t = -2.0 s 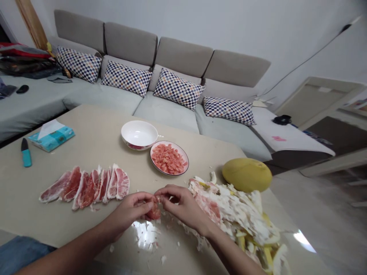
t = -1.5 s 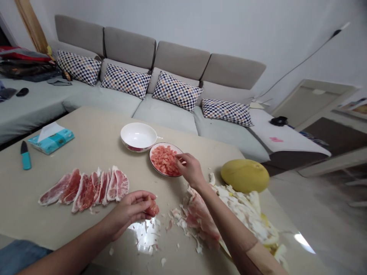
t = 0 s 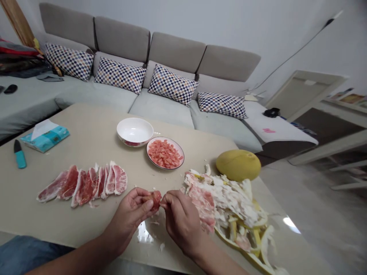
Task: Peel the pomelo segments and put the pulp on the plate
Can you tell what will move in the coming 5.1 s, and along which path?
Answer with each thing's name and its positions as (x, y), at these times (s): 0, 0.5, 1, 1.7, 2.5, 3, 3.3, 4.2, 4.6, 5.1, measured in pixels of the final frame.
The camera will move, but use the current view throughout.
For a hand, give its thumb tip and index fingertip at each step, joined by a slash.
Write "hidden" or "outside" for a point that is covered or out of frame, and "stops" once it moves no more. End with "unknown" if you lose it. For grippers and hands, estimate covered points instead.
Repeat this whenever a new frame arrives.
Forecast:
pink pomelo pulp piece: (155, 200) (147, 193) (159, 203) (169, 222) (164, 208) (166, 217) (168, 225) (167, 215) (167, 218) (165, 214)
left hand: (154, 200)/(150, 197) (146, 190)/(147, 186) (157, 205)/(157, 197) (160, 227)/(172, 230) (160, 214)/(157, 207) (163, 221)/(164, 220) (164, 231)/(168, 231) (164, 222)/(162, 215) (165, 223)/(164, 220) (164, 220)/(160, 214)
right hand: (168, 203)/(160, 206) (167, 207)/(167, 216) (186, 211)/(181, 200) (174, 226)/(170, 217) (186, 213)/(180, 205) (179, 226)/(176, 199) (172, 226)/(170, 220) (181, 218)/(171, 210) (179, 216)/(169, 210) (181, 219)/(170, 213)

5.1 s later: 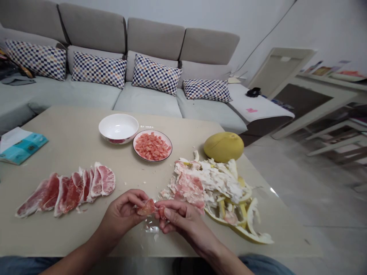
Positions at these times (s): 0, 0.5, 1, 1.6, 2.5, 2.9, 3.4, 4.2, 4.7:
pink pomelo pulp piece: (149, 208) (139, 194) (132, 190) (131, 195) (144, 206) (146, 211) (142, 202) stops
left hand: (147, 214)/(143, 209) (138, 196)/(136, 190) (132, 188)/(133, 188) (135, 193)/(135, 192) (148, 208)/(145, 202) (149, 213)/(147, 208) (144, 204)/(143, 201) stops
right hand: (164, 210)/(155, 206) (164, 180)/(161, 178) (143, 183)/(141, 174) (151, 205)/(148, 210) (158, 205)/(153, 191) (151, 208)/(147, 210) (158, 188)/(155, 193) (145, 210)/(144, 202) (146, 204)/(143, 201)

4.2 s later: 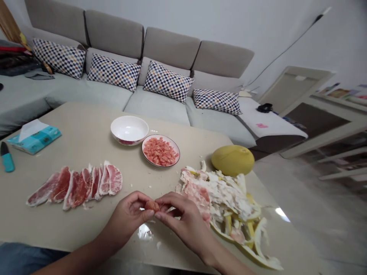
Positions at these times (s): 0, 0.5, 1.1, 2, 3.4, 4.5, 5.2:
pink pomelo pulp piece: (152, 206) (154, 206) (148, 200) (146, 196) (146, 194) (145, 194) (146, 200)
left hand: (156, 209)/(153, 207) (154, 207)/(152, 205) (150, 200)/(149, 198) (147, 197)/(148, 195) (146, 194)/(146, 191) (144, 194)/(145, 190) (144, 194)/(152, 188)
right hand: (155, 214)/(154, 206) (157, 208)/(152, 205) (163, 200)/(158, 197) (171, 194)/(164, 190) (152, 194)/(152, 194) (158, 183)/(159, 182) (154, 196)/(150, 189)

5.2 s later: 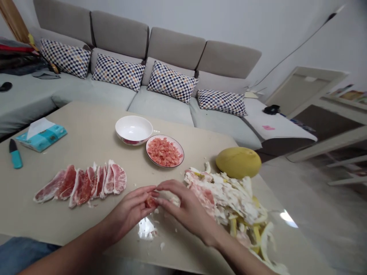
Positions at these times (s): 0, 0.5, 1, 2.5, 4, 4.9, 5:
pink pomelo pulp piece: (151, 200) (160, 219) (164, 219) (160, 214) (154, 218) stops
left hand: (149, 195)/(157, 189) (167, 226)/(165, 210) (169, 226)/(168, 214) (164, 218)/(164, 208) (166, 222)/(162, 215) (162, 213)/(162, 211) (161, 211)/(163, 211)
right hand: (160, 197)/(156, 190) (172, 223)/(166, 223) (173, 218)/(172, 227) (171, 212)/(169, 219) (167, 216)/(165, 220) (171, 214)/(170, 219) (171, 213)/(170, 219)

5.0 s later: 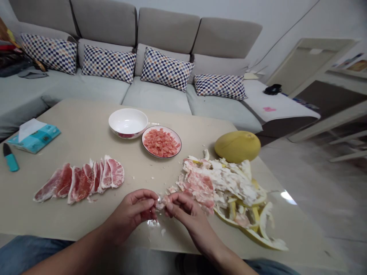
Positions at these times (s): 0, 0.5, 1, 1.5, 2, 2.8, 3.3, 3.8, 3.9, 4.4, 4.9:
pink pomelo pulp piece: (151, 209) (150, 208) (150, 209) (151, 210) hidden hidden (161, 130) (187, 176) (193, 189) (166, 203) (160, 210)
left hand: (156, 200)/(159, 200) (158, 201)/(158, 204) (164, 214)/(161, 213) (161, 212)/(161, 210) (158, 203)/(157, 212) (169, 152)/(167, 152) (172, 119)/(172, 120) (186, 155)/(194, 160) (190, 166)/(199, 169) (167, 206)/(165, 196) (164, 219)/(160, 204)
right hand: (166, 201)/(166, 208) (161, 211)/(165, 218) (157, 212)/(163, 221) (158, 209)/(162, 214) (162, 217)/(164, 221) (214, 179)/(212, 180) (212, 182)/(211, 188) (193, 195)/(191, 179) (189, 198)/(186, 186) (170, 213)/(166, 199) (161, 215)/(159, 204)

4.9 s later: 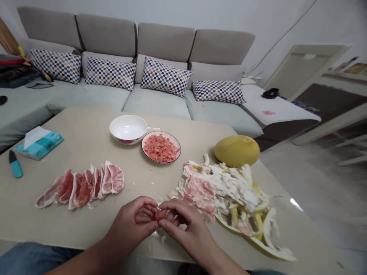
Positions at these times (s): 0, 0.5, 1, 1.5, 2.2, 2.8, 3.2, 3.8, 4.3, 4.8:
pink pomelo pulp piece: (159, 215) (160, 218) (164, 209) (155, 209) (158, 215) (163, 133) (157, 136) (158, 206) stops
left hand: (162, 224)/(159, 209) (158, 226)/(160, 212) (158, 211)/(158, 207) (157, 212)/(156, 210) (157, 214)/(161, 218) (164, 127)/(163, 126) (163, 128)/(165, 129) (153, 193)/(164, 196) (155, 207)/(154, 203) (156, 207)/(155, 203)
right hand: (159, 221)/(157, 210) (163, 212)/(161, 215) (165, 204)/(161, 205) (159, 213)/(156, 210) (161, 211)/(157, 210) (171, 129)/(170, 128) (175, 132)/(172, 132) (167, 212)/(158, 204) (157, 209)/(155, 207) (158, 205)/(155, 207)

